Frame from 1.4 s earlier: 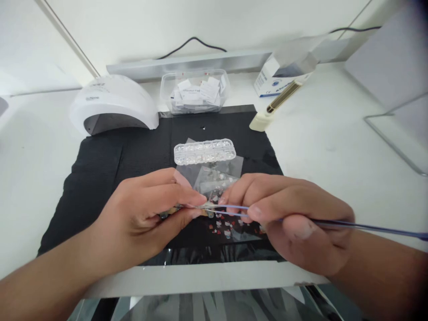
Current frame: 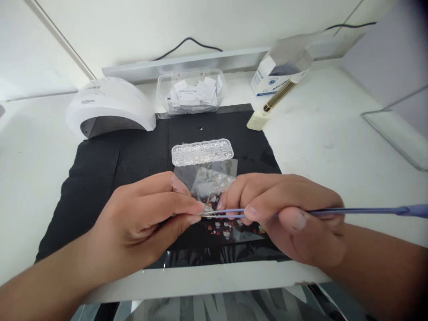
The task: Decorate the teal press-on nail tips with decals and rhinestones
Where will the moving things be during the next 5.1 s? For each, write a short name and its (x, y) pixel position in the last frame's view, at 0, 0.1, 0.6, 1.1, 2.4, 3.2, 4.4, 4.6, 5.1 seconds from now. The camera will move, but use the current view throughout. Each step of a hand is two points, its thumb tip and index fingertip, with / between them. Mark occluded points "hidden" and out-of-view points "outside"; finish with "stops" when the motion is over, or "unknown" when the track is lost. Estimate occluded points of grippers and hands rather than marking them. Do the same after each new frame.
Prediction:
purple tweezers: (318, 211) (318, 211) (318, 209) (316, 206) (316, 203) (315, 201) (311, 200) (305, 193) (275, 178)
clear sheet with a row of decals: (204, 183) (204, 183) (204, 183) (204, 183) (204, 184) (204, 183) (200, 177) (196, 173) (169, 149)
small nail decal: hidden hidden hidden hidden hidden hidden (206, 215) (205, 212) (201, 204)
left hand: (191, 215)/(205, 214) (193, 215)/(206, 214) (193, 215)/(208, 216) (194, 216)/(212, 218) (195, 217)/(211, 219) (196, 221)/(210, 216) (196, 217)/(206, 204) (195, 215)/(203, 199) (165, 165)/(160, 144)
right hand: (284, 217)/(248, 228) (283, 215)/(248, 228) (289, 217)/(254, 232) (286, 214)/(252, 235) (289, 213)/(257, 231) (290, 205)/(256, 222) (281, 201)/(255, 199) (281, 186)/(256, 192) (254, 174)/(242, 182)

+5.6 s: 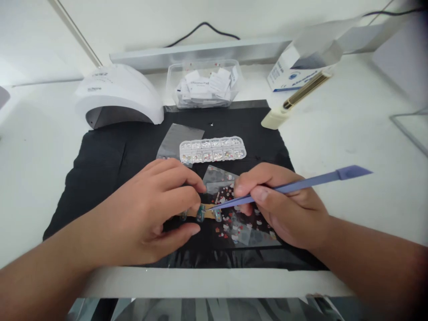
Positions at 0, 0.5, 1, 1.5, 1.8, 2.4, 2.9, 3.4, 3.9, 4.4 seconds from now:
purple tweezers: (290, 188) (281, 188) (275, 180) (272, 180) (273, 179) (275, 178) (300, 162) (299, 160) (293, 163) (281, 184)
left hand: (194, 219)/(194, 216) (195, 219)/(199, 212) (197, 216)/(200, 213) (198, 217)/(201, 212) (199, 217)/(200, 215) (199, 217)/(201, 221) (202, 218)/(205, 220) (199, 216)/(204, 215) (198, 216)/(207, 208) (196, 214)/(206, 208)
right hand: (248, 186)/(239, 196) (242, 188)/(233, 202) (238, 182)/(235, 195) (236, 182)/(233, 194) (236, 183)/(232, 195) (238, 181)/(234, 192) (269, 153)/(261, 166) (273, 149)/(264, 160) (268, 158)/(256, 173) (239, 186)/(232, 200)

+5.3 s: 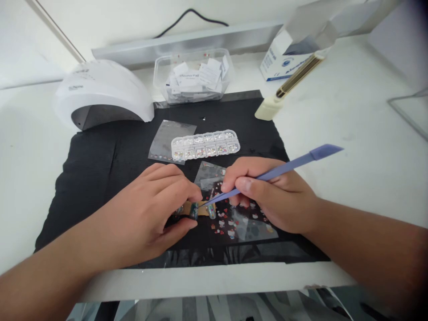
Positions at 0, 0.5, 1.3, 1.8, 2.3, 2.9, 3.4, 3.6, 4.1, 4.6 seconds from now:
purple tweezers: (271, 175) (274, 173) (283, 162) (277, 147) (286, 147) (300, 139) (300, 139) (304, 137) (298, 143) (311, 180)
clear sheet with a row of decals: (171, 141) (171, 141) (171, 141) (171, 141) (168, 126) (150, 138) (147, 132) (143, 128) (135, 119) (134, 133)
left hand: (190, 213)/(197, 205) (191, 214)/(197, 205) (142, 137)/(139, 131) (170, 156)/(154, 128) (165, 147)/(161, 137) (145, 141)/(142, 145) (143, 135)/(141, 136) (144, 134)/(141, 133) (153, 140)/(151, 125) (150, 132)/(154, 124)
right hand: (231, 178)/(227, 196) (234, 176)/(230, 193) (255, 156)/(242, 169) (260, 133)/(238, 148) (268, 130)/(241, 147) (282, 122)/(253, 139) (280, 121)/(255, 138) (279, 121)/(255, 138) (276, 130)/(250, 140) (293, 165)/(254, 159)

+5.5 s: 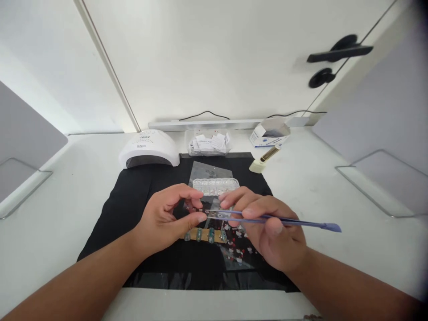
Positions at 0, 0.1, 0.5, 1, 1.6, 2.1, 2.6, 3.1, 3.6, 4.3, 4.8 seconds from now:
purple tweezers: (271, 219) (272, 220) (273, 216) (269, 213) (261, 214) (263, 211) (267, 214) (281, 225) (283, 228) stops
left hand: (201, 216)/(204, 197) (204, 222)/(208, 199) (202, 226)/(202, 195) (195, 210)/(195, 205) (206, 216)/(208, 202) (202, 214)/(205, 202) (204, 216)/(209, 197) (202, 218)/(210, 201) (203, 216)/(210, 198) (203, 214)/(208, 205) (203, 215)/(210, 209)
right hand: (277, 219)/(247, 216) (275, 221)/(245, 216) (276, 215)/(246, 212) (271, 213)/(244, 211) (270, 212)/(238, 213) (271, 207)/(240, 208) (275, 213)/(241, 211) (277, 225)/(244, 219) (273, 226)/(243, 219) (269, 223)/(242, 218) (265, 225)/(241, 220)

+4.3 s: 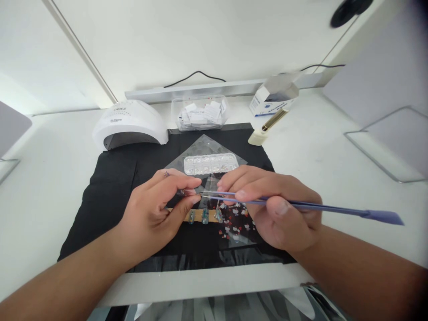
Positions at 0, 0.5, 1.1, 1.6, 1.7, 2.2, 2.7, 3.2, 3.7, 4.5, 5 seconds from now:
purple tweezers: (300, 206) (300, 207) (290, 195) (289, 193) (289, 192) (282, 189) (283, 189) (276, 189) (283, 189) stops
left hand: (193, 195)/(198, 184) (192, 197)/(199, 190) (194, 198)/(203, 194) (194, 200)/(204, 195) (195, 200)/(204, 195) (196, 201)/(202, 196) (194, 201)/(202, 196) (194, 203)/(203, 197) (195, 205)/(211, 199) (196, 208)/(213, 203) (198, 209)/(214, 205)
right hand: (275, 203)/(239, 199) (269, 205)/(238, 201) (271, 191)/(238, 200) (275, 189)/(241, 200) (273, 189)/(240, 200) (267, 183)/(239, 196) (272, 181)/(241, 195) (267, 181)/(239, 200) (272, 183)/(246, 197) (274, 189)/(246, 205) (274, 188)/(248, 205)

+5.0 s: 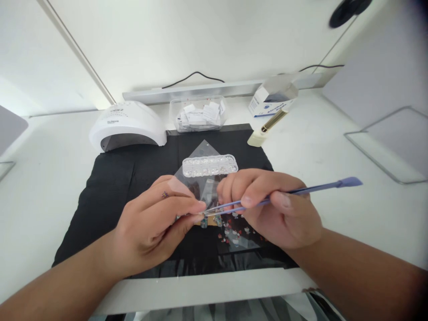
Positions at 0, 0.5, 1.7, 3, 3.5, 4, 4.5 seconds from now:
purple tweezers: (281, 195) (277, 196) (278, 191) (268, 180) (250, 173) (236, 181) (219, 164)
clear sheet with a row of decals: (203, 172) (204, 173) (196, 174) (180, 161) (172, 158) (171, 162) (171, 162)
small round beige decal: hidden hidden (197, 201) (196, 194) (193, 196) (187, 211) (167, 216)
left hand: (196, 214)/(213, 211) (198, 214)/(211, 211) (195, 206)/(198, 194) (186, 184)/(183, 168) (167, 162)/(163, 148) (149, 150)/(149, 139) (169, 236)/(171, 208)
right hand: (275, 194)/(247, 213) (273, 193)/(245, 211) (266, 185)/(239, 196) (255, 169)/(238, 177) (236, 166)/(233, 169) (223, 178)/(227, 175) (198, 170)/(201, 165)

